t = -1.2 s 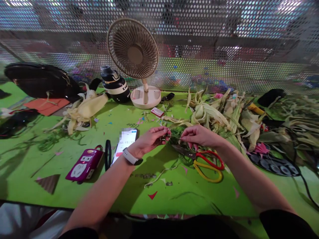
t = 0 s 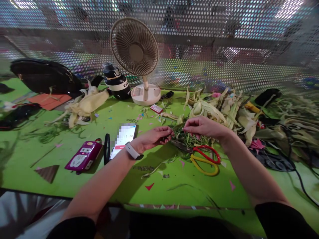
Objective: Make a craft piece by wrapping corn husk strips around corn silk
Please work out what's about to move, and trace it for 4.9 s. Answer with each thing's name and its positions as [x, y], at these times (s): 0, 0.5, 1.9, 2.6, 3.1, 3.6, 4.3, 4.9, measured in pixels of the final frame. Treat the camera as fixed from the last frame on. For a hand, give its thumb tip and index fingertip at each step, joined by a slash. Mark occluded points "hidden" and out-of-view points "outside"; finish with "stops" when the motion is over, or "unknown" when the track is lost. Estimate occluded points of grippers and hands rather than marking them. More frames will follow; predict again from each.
small corn husk and silk craft piece: [172, 135] [174, 137] [173, 127] [172, 129] [172, 131] [177, 132] [175, 130] [175, 130]
left hand: [174, 133]/[173, 134] [176, 135]/[175, 135] [170, 127]/[171, 126] [170, 127]/[171, 127] [174, 127]/[172, 132] [176, 135]/[179, 137] [175, 130]/[174, 130] [172, 130]/[173, 130]
right hand: [183, 131]/[186, 134] [178, 122]/[178, 124] [174, 128]/[169, 121] [178, 128]/[175, 130] [178, 132]/[175, 135] [177, 126]/[175, 126] [181, 123]/[176, 119] [174, 130]/[170, 131]

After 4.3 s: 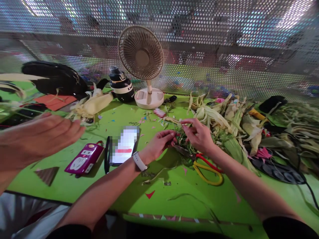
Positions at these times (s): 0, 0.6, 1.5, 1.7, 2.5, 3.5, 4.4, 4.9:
left hand: [178, 135]/[177, 135] [175, 135]/[176, 135] [177, 131]/[175, 136] [174, 133]/[174, 136] [179, 138]/[180, 138] [170, 130]/[174, 133] [177, 140]/[178, 136] [177, 138]/[174, 140]
right hand: [184, 128]/[180, 124] [178, 135]/[173, 136] [178, 132]/[178, 136] [176, 134]/[176, 137] [179, 129]/[178, 133] stops

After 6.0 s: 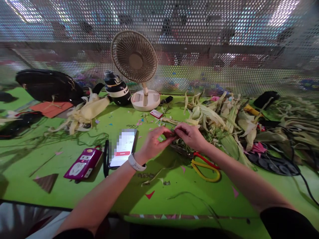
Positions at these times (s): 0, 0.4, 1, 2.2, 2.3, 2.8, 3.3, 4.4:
small corn husk and silk craft piece: [175, 135] [176, 136] [176, 136] [172, 135] [172, 136] [175, 139] [175, 139] [174, 143]
left hand: [175, 139]/[173, 135] [175, 143]/[179, 137] [172, 141]/[176, 140] [170, 132]/[169, 137] [169, 131]/[169, 137] [176, 143]/[173, 138] [175, 138]/[171, 140] [174, 141]/[172, 139]
right hand: [176, 131]/[175, 134] [176, 130]/[175, 132] [175, 131]/[175, 133] [177, 130]/[177, 132] [177, 132]/[176, 133] [177, 134]/[178, 135] [183, 140]/[176, 139] [182, 143]/[179, 144]

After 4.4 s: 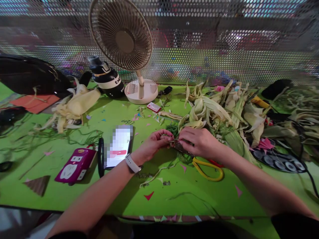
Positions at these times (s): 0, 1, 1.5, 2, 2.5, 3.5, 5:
left hand: [174, 139]/[172, 137] [173, 140]/[169, 136] [172, 139]/[169, 134] [168, 145]/[174, 141] [168, 146]/[175, 143] [165, 142]/[173, 138] [177, 147]/[171, 151]
right hand: [182, 142]/[180, 143] [180, 150]/[173, 140] [176, 147]/[171, 146] [175, 153]/[171, 152] [176, 137]/[171, 136] [190, 141]/[189, 144] [182, 149]/[183, 150]

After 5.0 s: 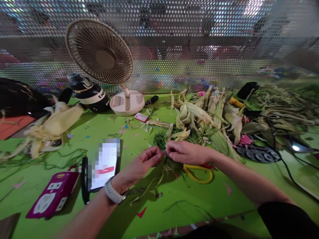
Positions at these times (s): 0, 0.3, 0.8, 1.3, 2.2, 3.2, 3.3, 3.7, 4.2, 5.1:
left hand: [165, 155]/[161, 160] [163, 152]/[160, 156] [158, 145]/[155, 152] [162, 148]/[159, 154] [167, 155]/[165, 149] [164, 152]/[162, 144] [164, 152]/[162, 145] [164, 152]/[163, 146] stops
right hand: [171, 157]/[171, 158] [164, 154]/[166, 155] [172, 149]/[174, 151] [165, 149]/[171, 152] [164, 155]/[166, 155] [169, 152]/[163, 150] [168, 151]/[164, 151] [171, 153]/[165, 148] [170, 151]/[170, 153] [171, 153]/[172, 154]

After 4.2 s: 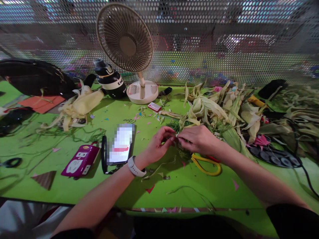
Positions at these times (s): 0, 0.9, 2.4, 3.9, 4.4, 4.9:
small corn husk and silk craft piece: [176, 137] [177, 138] [175, 138] [175, 136] [170, 136] [172, 144]
left hand: [176, 139]/[174, 135] [176, 140]/[175, 136] [174, 141]/[173, 131] [168, 142]/[176, 136] [169, 132]/[168, 134] [173, 137]/[168, 143]
right hand: [181, 139]/[180, 141] [181, 141]/[181, 142] [180, 144]/[172, 134] [179, 134]/[174, 135] [185, 135]/[188, 136] [181, 142]/[185, 146]

